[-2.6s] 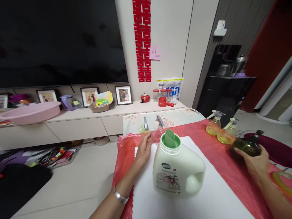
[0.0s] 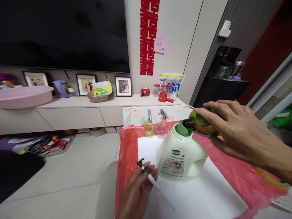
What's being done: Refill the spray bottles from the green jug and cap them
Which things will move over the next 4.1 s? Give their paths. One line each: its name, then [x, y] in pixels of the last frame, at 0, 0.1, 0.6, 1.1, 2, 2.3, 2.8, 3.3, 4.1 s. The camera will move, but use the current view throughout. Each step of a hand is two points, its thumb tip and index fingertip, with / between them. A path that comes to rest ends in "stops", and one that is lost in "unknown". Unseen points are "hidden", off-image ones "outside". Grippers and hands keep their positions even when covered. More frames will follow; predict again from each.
dark green round bottle: [205, 122] [204, 121] [202, 119] [200, 117] [200, 117] [208, 126] [214, 188] [196, 193] [187, 203]
black pump head with tube: [146, 171] [146, 171] [148, 171] [148, 171] [150, 169] [149, 168] [141, 161] [160, 174] [160, 177]
left hand: [147, 170]/[149, 163] [148, 170]/[149, 164] [149, 170]/[150, 164] [151, 170]/[151, 164] [150, 169]/[151, 163] [150, 169]/[149, 161] [144, 163]/[140, 155] [165, 178]/[160, 166] [165, 180]/[165, 173]
right hand: [214, 128]/[197, 111] [214, 125]/[195, 112] [213, 119]/[192, 114] [212, 117]/[190, 115] [213, 118]/[188, 116] [212, 133]/[201, 110] [215, 205]/[207, 165] [198, 211]/[193, 172] [190, 206]/[188, 175]

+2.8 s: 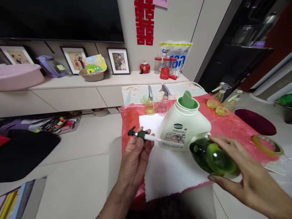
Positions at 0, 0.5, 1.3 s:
dark green round bottle: [214, 157] [195, 161] [186, 168]
black pump head with tube: [141, 134] [161, 145] [161, 148]
left hand: [144, 136]/[141, 130] [166, 148]/[161, 138] [166, 151]/[166, 144]
right hand: [213, 170]/[210, 138] [196, 174]/[195, 144] [189, 170]/[188, 146]

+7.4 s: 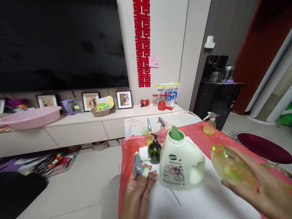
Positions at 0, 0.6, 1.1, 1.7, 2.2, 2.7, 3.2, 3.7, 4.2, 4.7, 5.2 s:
yellow ribbed bottle: hidden [200, 130] [194, 125] [192, 122] [191, 120] [193, 115] [217, 146] [203, 202] [185, 202] [183, 201] [171, 202]
grey and pale green spray head: [140, 168] [148, 174] [149, 175] [149, 175] [149, 175] [148, 175] [134, 168] [131, 169] [151, 181] [149, 181] [135, 180]
left hand: [144, 173]/[142, 165] [154, 180]/[152, 171] [155, 181]/[152, 172] [155, 181]/[152, 172] [155, 182]/[152, 172] [153, 181]/[152, 172] [141, 174]/[139, 172] [137, 174]/[136, 177] [161, 188]/[159, 178] [157, 194]/[157, 181] [142, 188]/[145, 179]

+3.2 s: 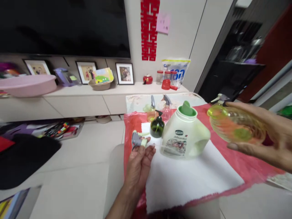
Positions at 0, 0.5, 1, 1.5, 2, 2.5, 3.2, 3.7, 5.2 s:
yellow ribbed bottle: [236, 126] [202, 171] [186, 170] [185, 170] [174, 170] [164, 180] [165, 173] [162, 171] [166, 176]
grey and pale green spray head: [138, 140] [135, 140] [156, 152] [154, 152] [141, 150] [135, 148] [133, 143] [132, 143] [136, 144]
left hand: [145, 146]/[143, 144] [142, 145]/[140, 147] [165, 158]/[162, 150] [162, 163]/[161, 153] [148, 157]/[150, 150] [143, 153]/[148, 156] [140, 147]/[146, 149] [139, 146]/[144, 150] [142, 149]/[147, 150]
right hand: [230, 142]/[226, 107] [201, 181]/[199, 152] [187, 180]/[184, 152] [185, 181]/[184, 153] [174, 179]/[175, 154] [173, 174]/[159, 157] [175, 182]/[169, 158] [167, 185]/[171, 156] [175, 175]/[164, 171]

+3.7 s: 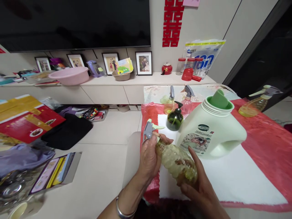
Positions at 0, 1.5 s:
right hand: [184, 178]/[188, 150] [193, 171]/[178, 163]

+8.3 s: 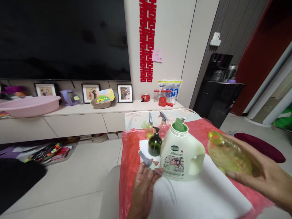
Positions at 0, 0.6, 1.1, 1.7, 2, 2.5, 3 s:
yellow ribbed bottle: [229, 156] [204, 124] [201, 122] [200, 119] [199, 118] [198, 115] [196, 114]
left hand: [152, 166]/[151, 161] [155, 171]/[155, 167] stops
right hand: [228, 171]/[224, 138] [207, 131]/[200, 110] [209, 125]/[194, 110] [209, 121]/[192, 109] [208, 118]/[191, 109] [205, 115]/[190, 107] [206, 112]/[188, 108]

